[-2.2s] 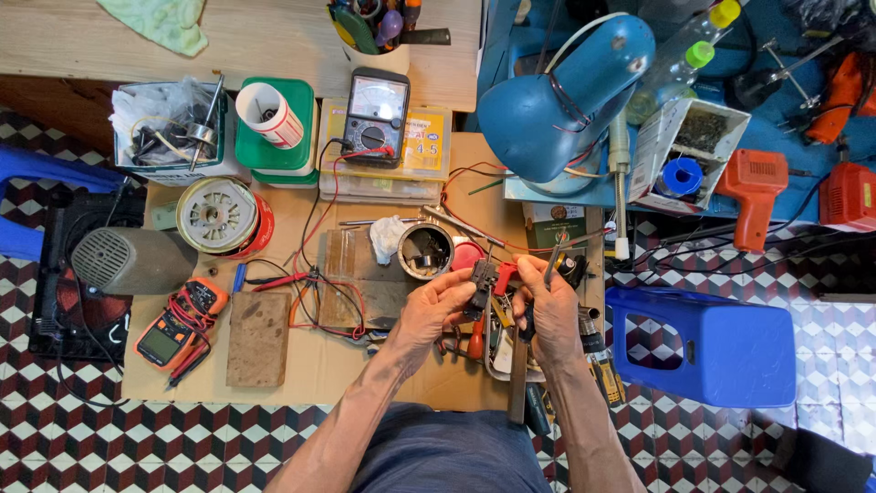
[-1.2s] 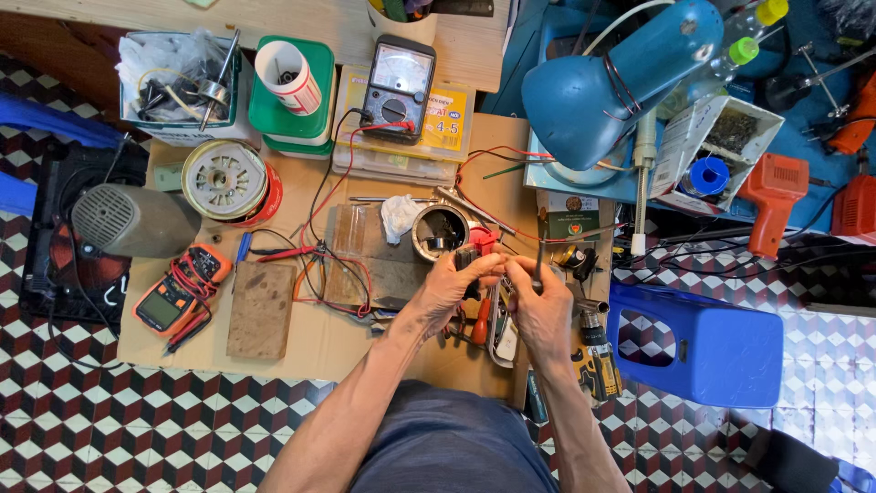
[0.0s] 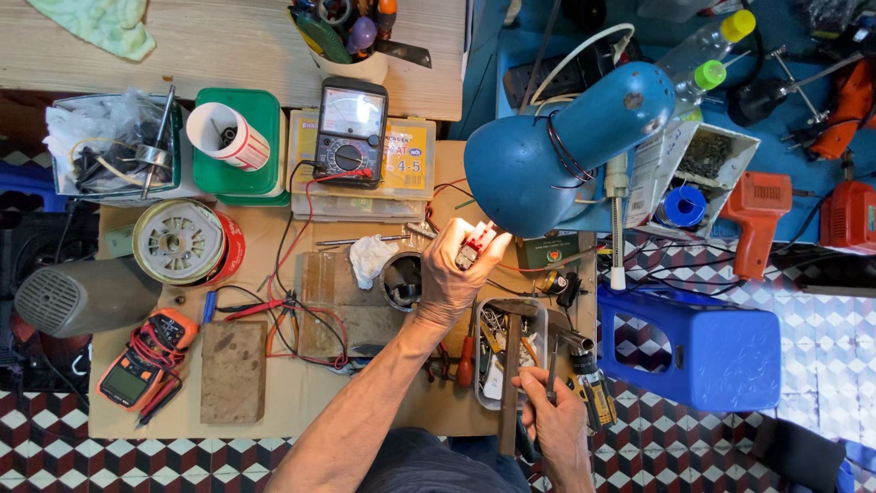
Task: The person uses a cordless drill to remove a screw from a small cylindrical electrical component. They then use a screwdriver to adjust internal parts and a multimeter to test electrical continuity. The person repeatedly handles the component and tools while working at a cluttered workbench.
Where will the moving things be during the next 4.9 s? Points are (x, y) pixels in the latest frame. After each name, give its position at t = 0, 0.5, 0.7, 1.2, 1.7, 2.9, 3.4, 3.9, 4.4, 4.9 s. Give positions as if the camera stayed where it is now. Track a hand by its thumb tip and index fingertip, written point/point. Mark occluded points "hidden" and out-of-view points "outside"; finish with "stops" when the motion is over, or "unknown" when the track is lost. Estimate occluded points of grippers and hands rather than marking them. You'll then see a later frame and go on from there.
black and red trigger switch: (474, 246) (459, 231) (448, 230) (349, 306) (286, 372) (297, 350) (204, 344) (154, 443) (251, 368) (346, 306)
thin dark metal hand tool: (552, 370) (544, 344) (535, 349) (495, 334) (476, 359) hidden hidden hidden hidden hidden
red multimeter probe: (255, 310) (255, 310) (255, 310) (255, 310) (255, 310) (255, 310) (173, 303) (199, 340) (534, 369) (460, 394)
black multimeter probe: (237, 308) (237, 308) (237, 308) (237, 308) (237, 308) (237, 308) (217, 300) (190, 326) (508, 322) (428, 338)
left hand: (508, 238)/(476, 245) (498, 240)/(464, 227) (479, 237)/(458, 220) (314, 289)/(343, 279) (261, 349)/(286, 347) (306, 343)/(327, 339) (216, 360)/(230, 316) (147, 386)/(188, 391) (272, 365)/(259, 364) (331, 262)/(376, 266)
right hand: (527, 376)/(514, 378) (523, 357)/(517, 349) (513, 363)/(512, 352) (497, 349)/(505, 327) (463, 380)/(479, 356) (330, 357)/(330, 360) (267, 329)/(263, 336) (301, 376)/(229, 365) (507, 353)/(496, 327) (418, 376)/(409, 342)

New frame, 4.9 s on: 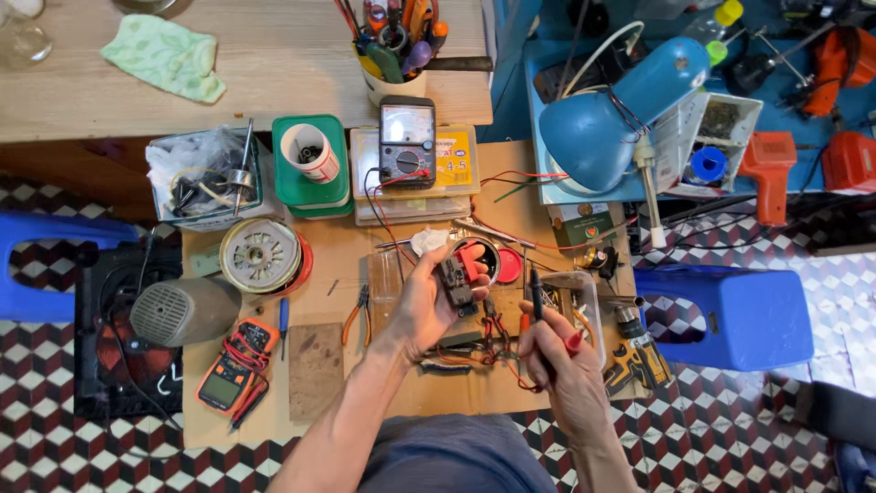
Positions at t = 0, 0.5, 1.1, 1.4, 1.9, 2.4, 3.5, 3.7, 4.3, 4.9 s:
black and red trigger switch: (458, 279) (465, 259) (471, 254) (471, 253) (472, 256) (471, 256) (472, 267) (475, 268) (476, 270) (454, 267)
red multimeter probe: (576, 340) (532, 305) (508, 309) (513, 313) (514, 315) (516, 316) (520, 304) (522, 300) (525, 282) (564, 260)
black multimeter probe: (537, 299) (494, 281) (481, 289) (482, 290) (480, 296) (481, 298) (487, 311) (484, 309) (488, 304) (411, 263)
left hand: (445, 242)/(480, 242) (444, 235)/(468, 236) (456, 248)/(468, 241) (460, 255)/(470, 244) (462, 255)/(472, 244) (460, 258)/(472, 248) (466, 289)/(466, 249) (464, 287)/(463, 249) (465, 277)/(461, 262) (434, 265)/(432, 266)
right hand: (543, 325)/(523, 301) (505, 294)/(493, 293) (490, 303)/(480, 293) (492, 305)/(482, 294) (490, 310)/(479, 295) (492, 312)/(480, 302) (491, 309)/(481, 307) (493, 306)/(482, 303) (493, 288)/(476, 294) (568, 266)/(566, 240)

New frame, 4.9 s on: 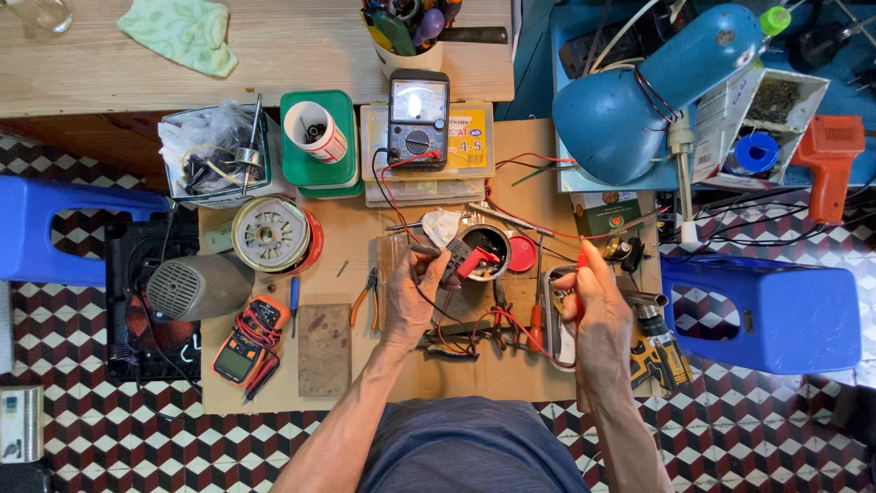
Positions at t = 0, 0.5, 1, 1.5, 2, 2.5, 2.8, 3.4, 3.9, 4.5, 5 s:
black and red trigger switch: (464, 260) (475, 262) (474, 268) (475, 270) (485, 267) (476, 267) (479, 269) (476, 261) stops
red multimeter probe: (582, 263) (622, 267) (539, 276) (541, 280) (550, 283) (543, 285) (539, 295) (545, 293) stops
black multimeter probe: (422, 252) (429, 265) (450, 283) (453, 284) (472, 278) (460, 278) (462, 276) (453, 272) stops
left hand: (443, 257)/(441, 258) (456, 268)/(448, 264) (457, 276)/(453, 268) (462, 274)/(460, 268) (468, 272)/(464, 268) (463, 271)/(459, 267) stops
right hand: (585, 270)/(587, 240) (598, 248)/(579, 234) (500, 258)/(492, 244) (501, 263)/(492, 251) (510, 264)/(497, 251) (500, 262)/(490, 250) (500, 263)/(485, 257) (500, 258)/(495, 252) stops

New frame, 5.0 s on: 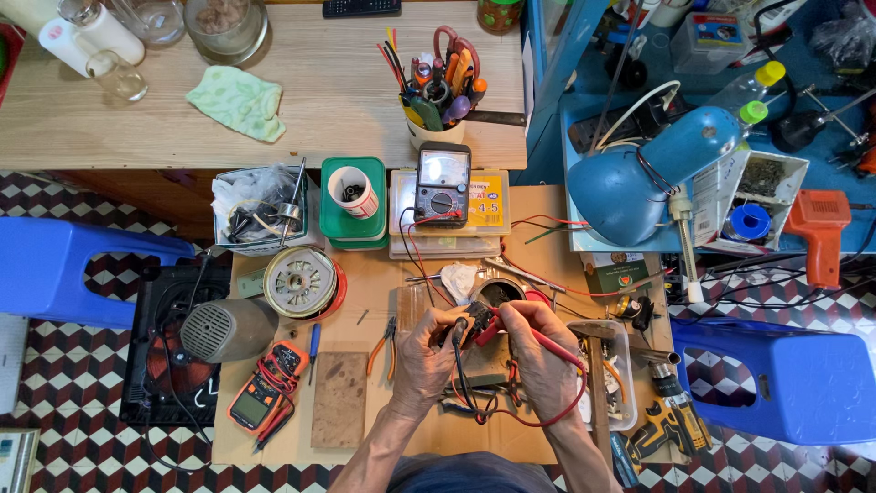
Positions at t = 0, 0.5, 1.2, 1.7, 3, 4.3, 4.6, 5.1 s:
black and red trigger switch: (480, 320) (427, 333) (394, 289) (415, 289) (435, 316) (429, 314) (426, 310) (420, 306)
red multimeter probe: (550, 345) (518, 298) (445, 217) (442, 221) (464, 298) (464, 285) (457, 288) (456, 280)
black multimeter probe: (458, 331) (402, 338) (372, 297) (391, 298) (413, 322) (391, 319) (382, 318) (373, 319)
left hand: (467, 325)/(463, 320) (411, 333)/(405, 335) (383, 294)/(375, 298) (399, 294)/(393, 297) (418, 319)/(422, 314) (419, 310)/(411, 315) (409, 308)/(401, 310) (400, 304)/(391, 310)
right hand: (509, 313)/(499, 316) (490, 264)/(491, 267) (451, 223)/(463, 216) (452, 223)/(460, 219) (455, 280)/(457, 293) (440, 296)/(441, 289) (485, 288)/(469, 273) (475, 207)/(482, 197)

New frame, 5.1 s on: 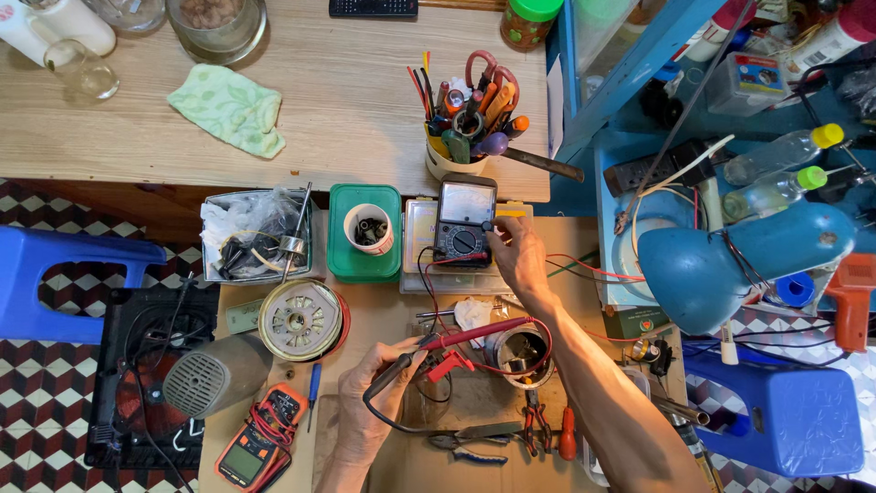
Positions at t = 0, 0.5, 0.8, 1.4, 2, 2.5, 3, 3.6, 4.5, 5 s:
red multimeter probe: (479, 331) (471, 317) stops
black multimeter probe: (389, 375) (377, 368) (378, 364) stops

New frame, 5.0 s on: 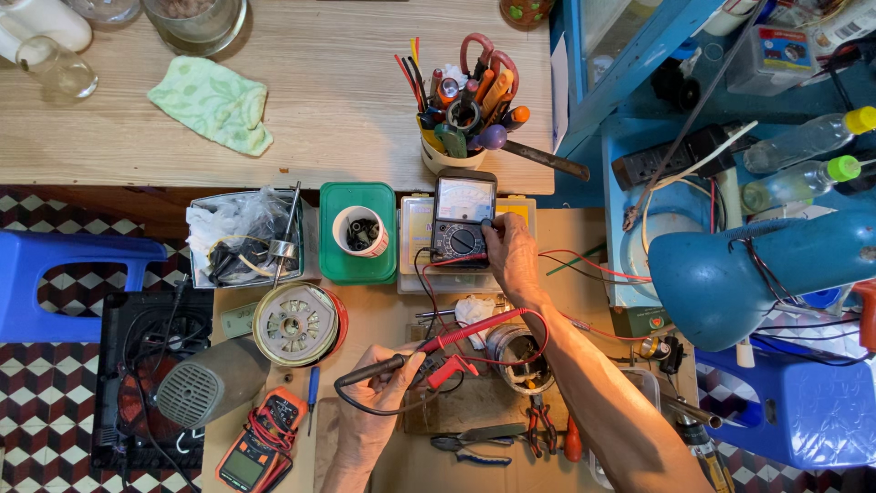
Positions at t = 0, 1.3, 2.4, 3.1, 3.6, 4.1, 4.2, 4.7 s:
left hand: (416, 360)/(403, 375) (417, 360)/(408, 369) (420, 362)/(406, 375) (416, 361)/(410, 365) (417, 363)/(411, 367) (414, 368)/(412, 360) (413, 371)/(420, 357) (404, 375)/(423, 355)

